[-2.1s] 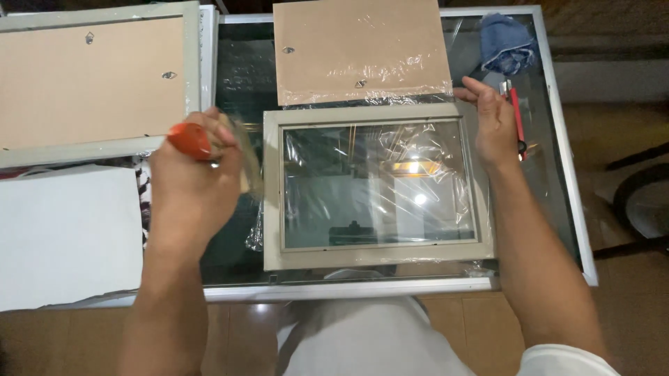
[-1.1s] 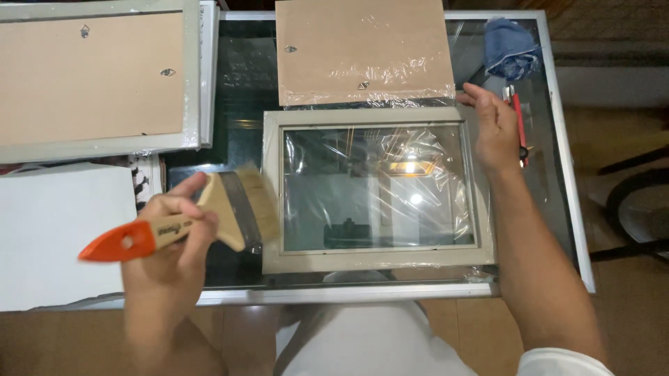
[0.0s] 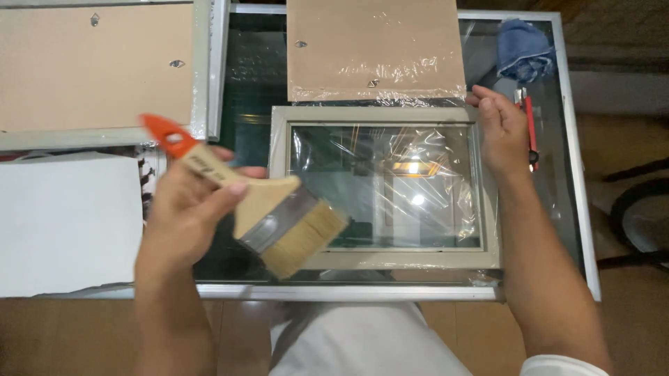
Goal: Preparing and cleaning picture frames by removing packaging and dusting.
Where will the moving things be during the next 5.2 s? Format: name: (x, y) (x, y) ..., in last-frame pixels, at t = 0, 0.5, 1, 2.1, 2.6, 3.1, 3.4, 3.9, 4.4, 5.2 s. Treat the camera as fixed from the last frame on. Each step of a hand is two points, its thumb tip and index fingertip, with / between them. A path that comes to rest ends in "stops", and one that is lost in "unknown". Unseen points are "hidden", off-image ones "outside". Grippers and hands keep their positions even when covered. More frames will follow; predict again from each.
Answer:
wide paintbrush with orange-tipped wooden handle: (251, 196) (326, 41) (370, 55) (434, 88) (453, 140) (489, 177) (488, 67) (435, 55) (370, 104) (435, 131)
left hand: (241, 187)/(237, 163) (335, 49)/(330, 27) (380, 63)/(379, 44) (439, 96)/(434, 75) (463, 140)/(461, 130) (497, 172)/(497, 163) (497, 72)/(489, 55) (452, 46)/(440, 12) (372, 95)/(370, 89) (431, 128)/(433, 118)
right hand: (484, 105)/(476, 91) (483, 105)/(474, 93) (485, 104)/(475, 92) (488, 105)/(473, 97) (523, 106)/(477, 95) (562, 105)/(486, 88) (561, 101)/(491, 73) (565, 101)/(501, 74) (523, 99)/(491, 84) (557, 93)/(500, 76)

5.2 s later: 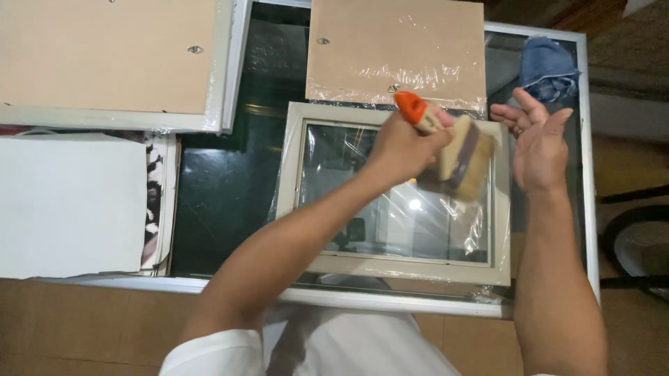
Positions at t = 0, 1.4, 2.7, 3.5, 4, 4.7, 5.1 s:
wide paintbrush with orange-tipped wooden handle: (447, 141) (357, 170) (375, 137) (459, 107) (469, 254) (490, 305) (504, 139)
left hand: (444, 138)/(447, 128) (354, 174)/(348, 163) (354, 151)/(376, 138) (444, 96)/(460, 86) (482, 257)/(472, 249) (503, 321)/(513, 313) (517, 138)/(509, 126)
right hand: (575, 114)/(515, 90) (556, 113)/(505, 94) (550, 114)/(500, 97) (553, 116)/(501, 95) (554, 116)/(503, 95) (577, 123)/(511, 92) (576, 117)/(518, 94)

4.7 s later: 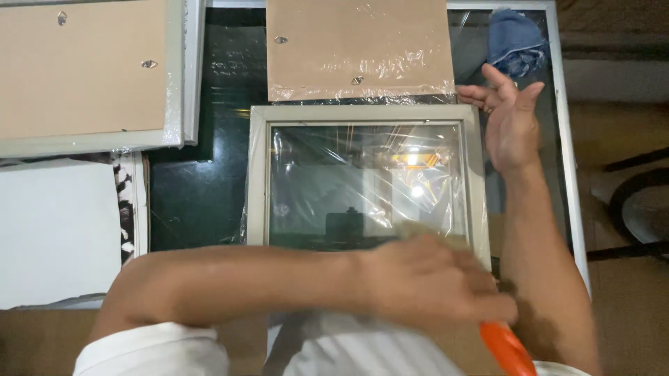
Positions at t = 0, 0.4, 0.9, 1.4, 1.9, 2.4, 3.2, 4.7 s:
wide paintbrush with orange-tipped wooden handle: (465, 287) (471, 116) (505, 272) (508, 33) (462, 234) (426, 75) (412, 92) hidden
left hand: (478, 303)/(488, 293) (484, 113)/(476, 102) (481, 275)/(512, 267) (509, 52)/(525, 18) (462, 242)/(459, 232) (437, 86)/(436, 75) (420, 110)/(424, 89) unknown
right hand: (545, 90)/(482, 65) (546, 84)/(489, 67) (564, 85)/(494, 57) (552, 88)/(498, 76) (498, 99)/(478, 70) (497, 101)/(447, 106) (501, 99)/(447, 98) (501, 98)/(450, 96)

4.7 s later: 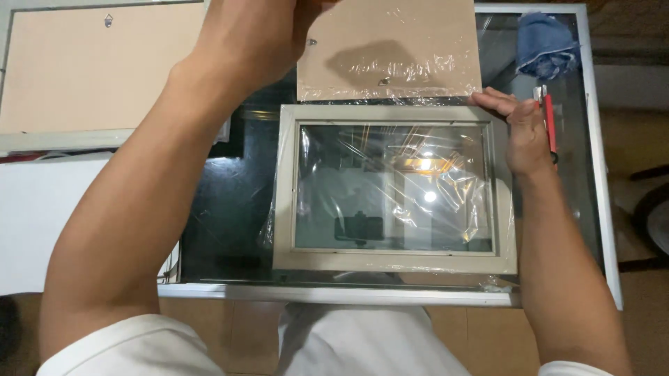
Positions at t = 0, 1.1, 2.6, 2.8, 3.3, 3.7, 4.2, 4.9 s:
wide paintbrush with orange-tipped wooden handle: hidden (374, 240) (423, 254) (425, 143) (493, 270) (493, 20) (429, 101) (661, 86)
right hand: (530, 102)/(475, 99) (533, 99)/(473, 95) (533, 101)/(474, 96) (530, 100)/(473, 97) (551, 109)/(485, 92) (579, 100)/(552, 54) (399, 118)/(398, 118) outside

